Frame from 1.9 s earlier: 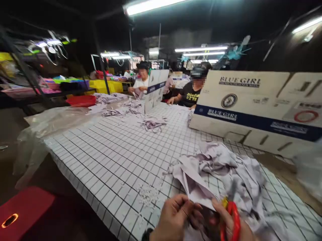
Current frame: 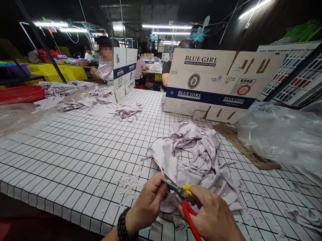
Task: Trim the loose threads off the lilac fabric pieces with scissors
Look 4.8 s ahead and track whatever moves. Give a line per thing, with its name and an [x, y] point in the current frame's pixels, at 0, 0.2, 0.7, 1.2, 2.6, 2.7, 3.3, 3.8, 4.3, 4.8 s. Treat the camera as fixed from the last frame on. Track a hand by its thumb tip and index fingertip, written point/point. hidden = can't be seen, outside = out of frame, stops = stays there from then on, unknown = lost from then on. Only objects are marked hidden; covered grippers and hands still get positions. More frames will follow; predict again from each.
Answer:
red and yellow scissors: [184, 196] [184, 196] [184, 197] [182, 156] [225, 141] [224, 171] [181, 161] [186, 163] [178, 162] [168, 161]
lilac fabric piece: [166, 163] [166, 163] [166, 163] [164, 164] [174, 159] [169, 170] [167, 160] [170, 157] [185, 148] [155, 175]
left hand: [168, 182]/[169, 194] [168, 182]/[169, 195] [168, 183]/[169, 194] [167, 188]/[169, 200] [156, 185]/[162, 193] [154, 186]/[160, 195] [159, 159]/[160, 161] [165, 160]/[162, 166] [174, 182]/[177, 195] [149, 174]/[154, 185]
right hand: [179, 201]/[192, 207] [179, 201]/[193, 208] [180, 199]/[195, 209] [170, 157]/[178, 158] [202, 142]/[215, 145] [208, 168]/[219, 170] [180, 167]/[178, 166] [185, 168]/[188, 165] unknown

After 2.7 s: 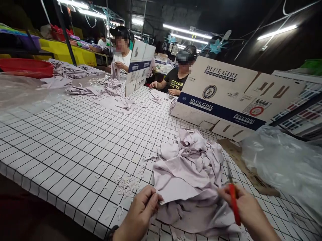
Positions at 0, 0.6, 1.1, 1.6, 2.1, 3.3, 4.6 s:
red and yellow scissors: [232, 191] [186, 171] [191, 174] [185, 172] [178, 170] [183, 199] [179, 205]
lilac fabric piece: [176, 179] [169, 166] [174, 164] [195, 159] [160, 180] [163, 184] [157, 182]
left hand: [159, 194]/[162, 203] [163, 164]/[164, 166] [175, 169]/[171, 174] [188, 197]/[187, 210] [160, 182]/[161, 193] [164, 184]/[164, 196] [163, 191]/[164, 201]
right hand: [215, 184]/[225, 189] [184, 177]/[183, 175] [190, 179]/[192, 176] unknown

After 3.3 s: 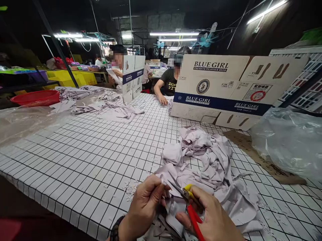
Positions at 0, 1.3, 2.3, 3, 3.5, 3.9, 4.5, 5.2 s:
red and yellow scissors: [188, 199] [184, 204] [197, 197] hidden hidden [183, 164] [172, 160] [173, 162]
lilac fabric piece: [170, 186] [164, 185] [173, 190] [146, 106] [145, 123] stops
lilac fabric piece: [172, 153] [172, 153] [172, 153] [172, 153] [174, 156] [154, 165] [143, 163] [141, 164]
left hand: [164, 185]/[167, 197] [165, 192]/[168, 202] [164, 187]/[164, 198] [133, 80]/[140, 94] [173, 152]/[169, 153] [137, 168]/[135, 170] [123, 152]/[120, 157] [155, 167]/[161, 176]
right hand: [179, 211]/[190, 207] [176, 207]/[196, 217] [181, 204]/[196, 210] unknown

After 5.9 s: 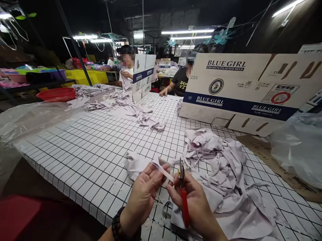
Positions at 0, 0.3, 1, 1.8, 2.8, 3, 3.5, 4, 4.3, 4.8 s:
red and yellow scissors: [183, 186] [182, 179] [152, 180] [194, 191] [184, 191] [194, 203] [186, 205] [186, 206] [186, 205] [196, 182]
lilac fabric piece: [143, 167] [146, 173] [145, 182] [157, 179] [157, 175] stops
left hand: [163, 169]/[163, 162] [161, 187]/[162, 185] [183, 233]/[187, 229] [167, 197]/[174, 201] [165, 192]/[173, 201] [166, 191]/[173, 200] [169, 195]/[170, 209] [169, 193]/[170, 208] [169, 193]/[171, 207] [170, 194]/[174, 209]
right hand: [166, 186]/[173, 184] [167, 183]/[174, 182] [158, 190]/[159, 185] [181, 200]/[186, 192] [171, 197]/[177, 194] [184, 212]/[196, 210] [181, 214]/[194, 214] [181, 209]/[198, 217] [182, 208]/[199, 217] [183, 184]/[194, 191]

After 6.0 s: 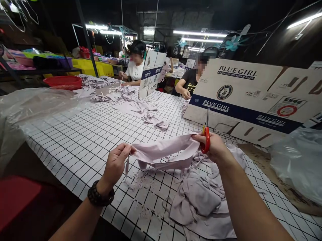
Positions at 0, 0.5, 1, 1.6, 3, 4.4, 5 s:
red and yellow scissors: [206, 133] [214, 133] [216, 124] [189, 159] [191, 191] [191, 194] [189, 193]
lilac fabric piece: [165, 151] [183, 166] [186, 169] [171, 168] [161, 175] [160, 174] [158, 173]
left hand: [131, 145]/[135, 153] [171, 203]/[168, 202] unknown
right hand: [189, 136]/[199, 137] [198, 134]/[204, 134] [198, 137]/[202, 133] [180, 167]/[187, 161] [182, 204]/[198, 201] [183, 196]/[205, 207] [182, 194]/[202, 203]

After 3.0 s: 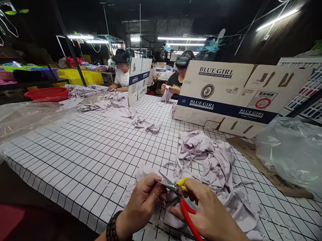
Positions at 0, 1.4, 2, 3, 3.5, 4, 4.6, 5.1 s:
red and yellow scissors: [181, 193] [180, 196] [179, 195] hidden hidden [230, 202] [170, 188] [168, 179]
lilac fabric piece: [153, 179] [152, 179] [151, 178] [141, 122] [139, 125] stops
lilac fabric piece: hidden hidden hidden [192, 141] [195, 141] [203, 141] [161, 168] [154, 171]
left hand: [163, 182]/[166, 193] [162, 183]/[160, 199] [159, 181]/[161, 191] [155, 122]/[152, 119] [185, 143]/[184, 139] [183, 156]/[187, 156] [157, 199]/[155, 193] [159, 205]/[160, 204]
right hand: [173, 207]/[187, 202] [173, 199]/[194, 207] [172, 197]/[191, 203] unknown

